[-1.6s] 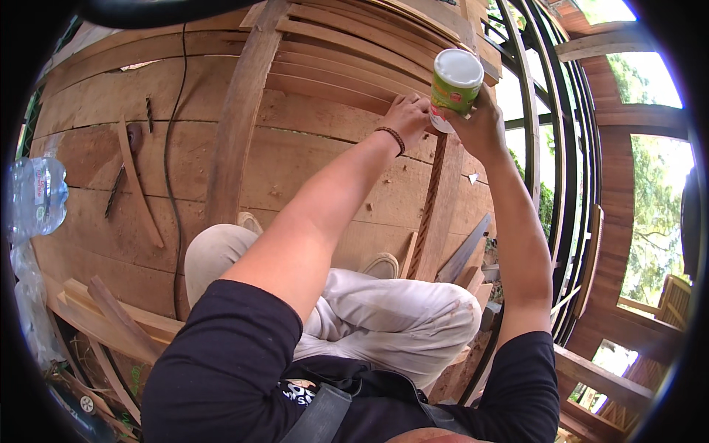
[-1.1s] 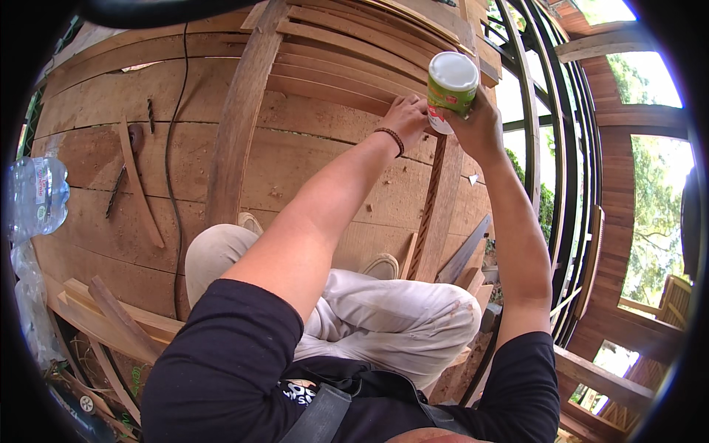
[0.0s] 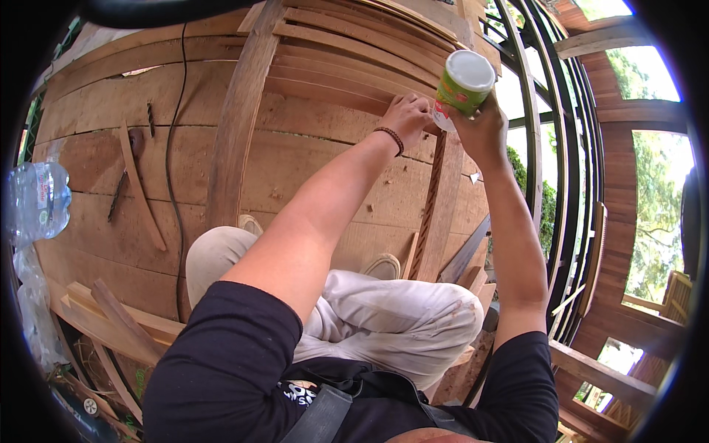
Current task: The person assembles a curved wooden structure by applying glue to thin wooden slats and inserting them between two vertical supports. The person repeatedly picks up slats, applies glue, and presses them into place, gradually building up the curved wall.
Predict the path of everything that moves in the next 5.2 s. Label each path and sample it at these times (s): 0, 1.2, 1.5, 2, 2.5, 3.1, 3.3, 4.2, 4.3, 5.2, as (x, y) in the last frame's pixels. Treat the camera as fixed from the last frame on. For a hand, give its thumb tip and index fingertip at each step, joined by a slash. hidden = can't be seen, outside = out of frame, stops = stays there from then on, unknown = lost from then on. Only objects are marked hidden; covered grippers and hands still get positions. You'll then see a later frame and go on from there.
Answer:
glue bottle with green label and red nozzle: (462, 86) (458, 214) (459, 213) (476, 216) stops
thin wooden slat: (338, 97) (353, 102) (351, 102) (350, 102) (361, 102) (355, 105) stops
left hand: (418, 128)/(431, 121) (415, 128)/(429, 119) (414, 129)/(429, 120) (407, 127)/(421, 114) (304, 103)/(316, 80) (289, 103)/(303, 84) stops
right hand: (449, 105)/(468, 88) (459, 225)/(462, 203) (457, 221)/(459, 201) (450, 215)/(452, 210) (454, 162)/(452, 156) (390, 119)/(389, 107) (389, 121)/(388, 110) (392, 122)/(389, 109) (393, 121)/(390, 107) (389, 126)/(390, 108)

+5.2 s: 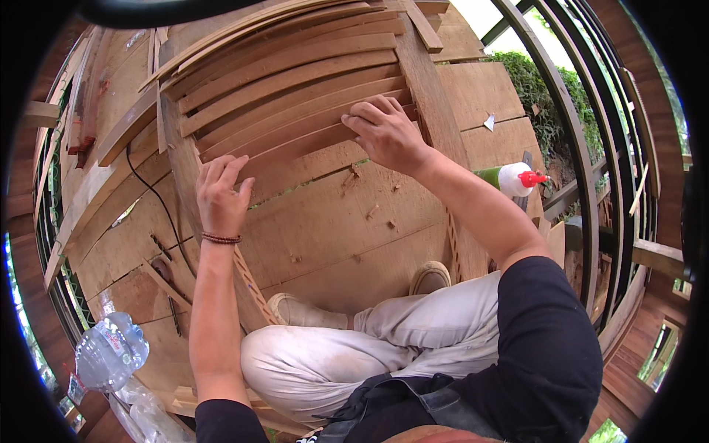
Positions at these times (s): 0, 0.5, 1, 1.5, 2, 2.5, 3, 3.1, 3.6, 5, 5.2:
thin wooden slat: (310, 143) (308, 144) (307, 144) (305, 145) (303, 146) (299, 146) (299, 145) (295, 148) (294, 149) (281, 165) (281, 165)
left hand: (248, 182)/(244, 159) (250, 181)/(246, 158) (249, 181)/(247, 158) (251, 181)/(248, 157) (252, 179)/(248, 156) (251, 179)/(247, 156) (251, 180)/(248, 156) (251, 180)/(247, 155) (255, 175)/(248, 149) (196, 161)/(183, 166) (196, 161)/(184, 167)
right hand: (358, 135)/(344, 119) (359, 135)/(345, 118) (360, 131)/(347, 119) (359, 133)/(346, 120) (359, 132)/(346, 119) (361, 132)/(347, 116) (364, 135)/(347, 118) (363, 137)/(347, 120) (366, 133)/(353, 114) (393, 138)/(421, 93) (399, 137)/(422, 104)

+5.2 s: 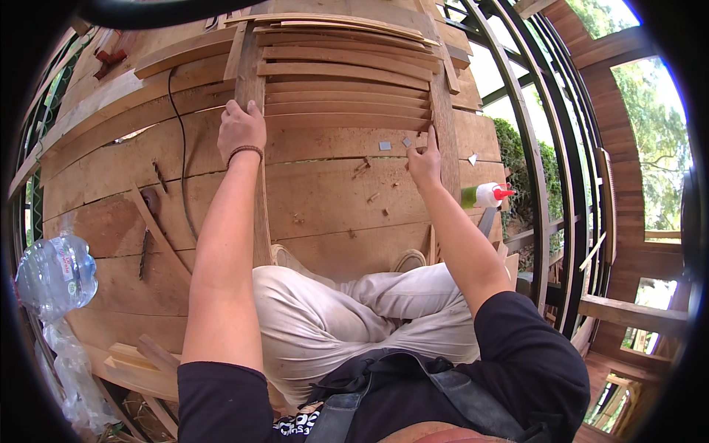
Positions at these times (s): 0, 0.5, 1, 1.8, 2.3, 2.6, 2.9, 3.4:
left hand: (251, 102)/(232, 105) (256, 100)/(237, 105) (254, 101)/(233, 104) (248, 100)/(239, 103) (242, 103)/(238, 100) (242, 103)/(238, 101) (244, 102)/(239, 102) (230, 103)/(223, 103)
right hand: (409, 148)/(431, 130) (406, 160)/(428, 146) (409, 148)/(432, 126) (397, 148)/(412, 134) (285, 160)/(273, 126) (286, 165)/(277, 143) (282, 106)/(284, 86) (247, 98)/(234, 83)

